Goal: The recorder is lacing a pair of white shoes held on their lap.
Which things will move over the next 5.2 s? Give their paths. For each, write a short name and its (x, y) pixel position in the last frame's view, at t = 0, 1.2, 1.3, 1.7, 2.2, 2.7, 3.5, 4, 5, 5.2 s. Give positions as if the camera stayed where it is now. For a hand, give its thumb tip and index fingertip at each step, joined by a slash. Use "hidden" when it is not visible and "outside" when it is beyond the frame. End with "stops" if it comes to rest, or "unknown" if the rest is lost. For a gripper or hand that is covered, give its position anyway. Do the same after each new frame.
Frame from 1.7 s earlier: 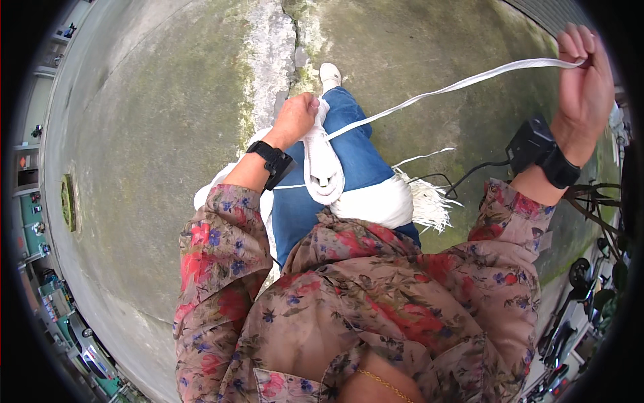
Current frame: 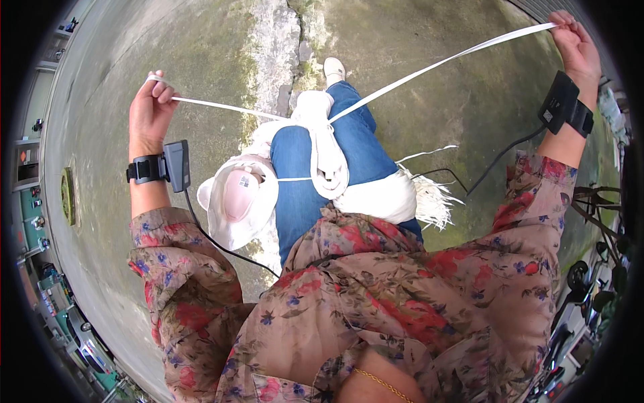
flat white shoelace: (402, 81) (311, 136) (307, 138) (313, 134) (322, 129) (322, 129) (331, 128) (342, 124) (326, 137) (329, 136)
left hand: (155, 82)/(163, 80) (296, 150)/(301, 151) (296, 151)/(301, 151) (304, 144)/(303, 144) (307, 138)/(305, 140) (313, 147)/(304, 147) (338, 117)/(336, 99) (341, 112)/(332, 99) (305, 145)/(303, 123) (307, 142)/(304, 121)
right hand: (566, 24)/(566, 32) (336, 137)/(338, 135) (338, 137)/(343, 133) (339, 137)/(345, 138) (341, 137)/(348, 138) (336, 145)/(344, 141) (344, 143)/(341, 137) (358, 106)/(362, 104) (321, 146)/(323, 144) (322, 147)/(324, 144)

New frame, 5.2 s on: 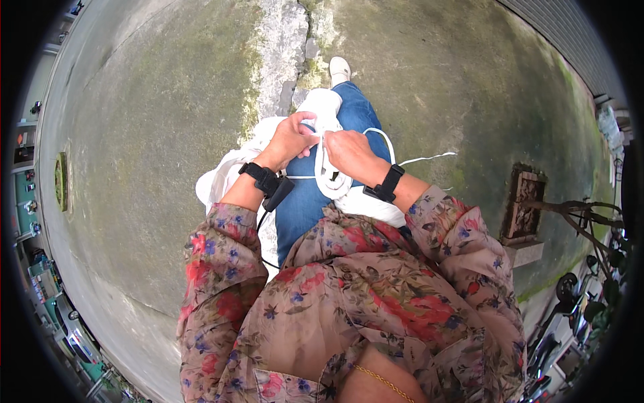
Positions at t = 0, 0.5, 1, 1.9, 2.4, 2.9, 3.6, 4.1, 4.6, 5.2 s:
flat white shoelace: (337, 136) (358, 132) (423, 100) (437, 126) (421, 106) (427, 132) (433, 131) (250, 131) (352, 141) (352, 143)
left hand: (316, 140)/(313, 119) (311, 139)/(307, 117) (308, 125)/(311, 120) (314, 134)/(311, 136) (317, 119)/(312, 122) (316, 127)/(319, 127) (342, 144)/(341, 143) (116, 94)/(129, 90) (325, 149)/(326, 144) (322, 141)/(323, 146)
right hand: (330, 147)/(332, 144) (324, 145)/(324, 139) (558, 92)/(553, 91) (586, 140)/(583, 146) (514, 91)/(502, 84) (560, 129)/(562, 123) (568, 123)/(571, 100) (346, 167)/(346, 153) (354, 168)/(353, 164) (349, 175)/(351, 166)

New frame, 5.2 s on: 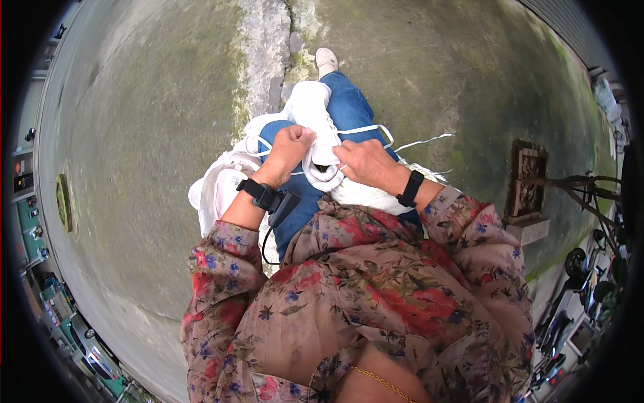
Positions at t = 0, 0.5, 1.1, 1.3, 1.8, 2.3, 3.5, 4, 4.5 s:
flat white shoelace: (344, 132) (343, 131) (337, 127) (335, 122) (316, 106) (280, 85) (288, 131) (331, 126) (322, 128)
left hand: (312, 133)/(313, 137) (314, 134)/(314, 140) (318, 135)/(316, 120) (317, 131)/(316, 114) outside (194, 24)/(201, 16) (189, 135)/(180, 114) (177, 149)/(173, 138) (286, 145)/(289, 135)
right hand: (342, 165)/(343, 155) (342, 165)/(343, 154) (335, 130)/(332, 123) (336, 125)/(334, 118) (353, 108)/(354, 121) (334, 131)/(336, 130) (334, 114)/(322, 97) (499, 80)/(512, 81) (353, 124)/(346, 111)

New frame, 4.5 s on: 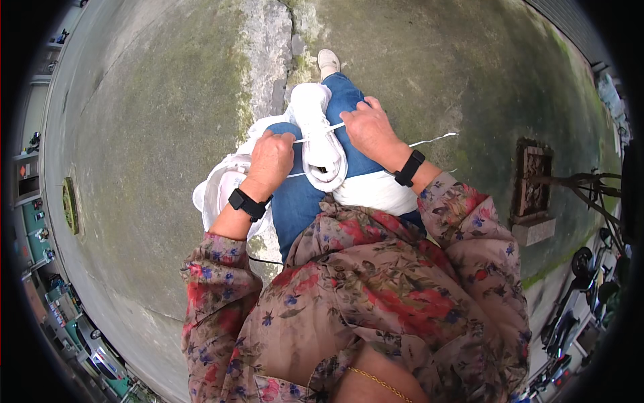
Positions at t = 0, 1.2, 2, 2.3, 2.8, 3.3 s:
left hand: (286, 147)/(289, 138) (296, 174)/(294, 167) (295, 148)/(294, 150) (302, 144)/(300, 146) (305, 150)/(300, 150) (295, 138)/(298, 127)
right hand: (351, 125)/(344, 113) (358, 156)/(360, 157) (342, 139)/(343, 139) (341, 136)/(348, 135) (341, 143)/(349, 141) (346, 145)/(341, 140)

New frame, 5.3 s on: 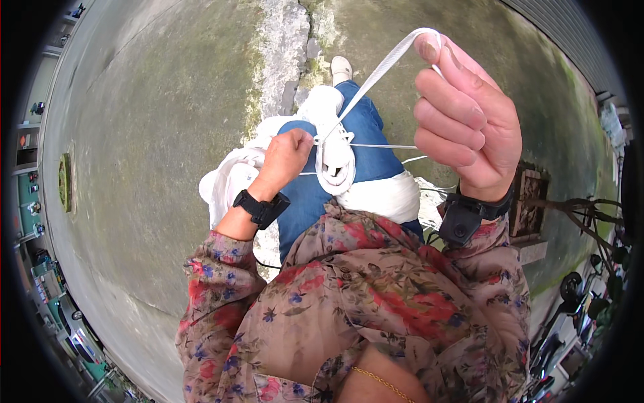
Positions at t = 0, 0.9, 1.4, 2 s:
flat white shoelace: (362, 91) (296, 133) (315, 145) (324, 140)
left hand: (310, 145)/(309, 136) (194, 94)/(207, 94) (299, 157)/(300, 158) (308, 152)/(306, 155)
right hand: (443, 50)/(425, 47) (372, 140)/(368, 137) (356, 151)/(358, 152) (355, 150)/(364, 151)

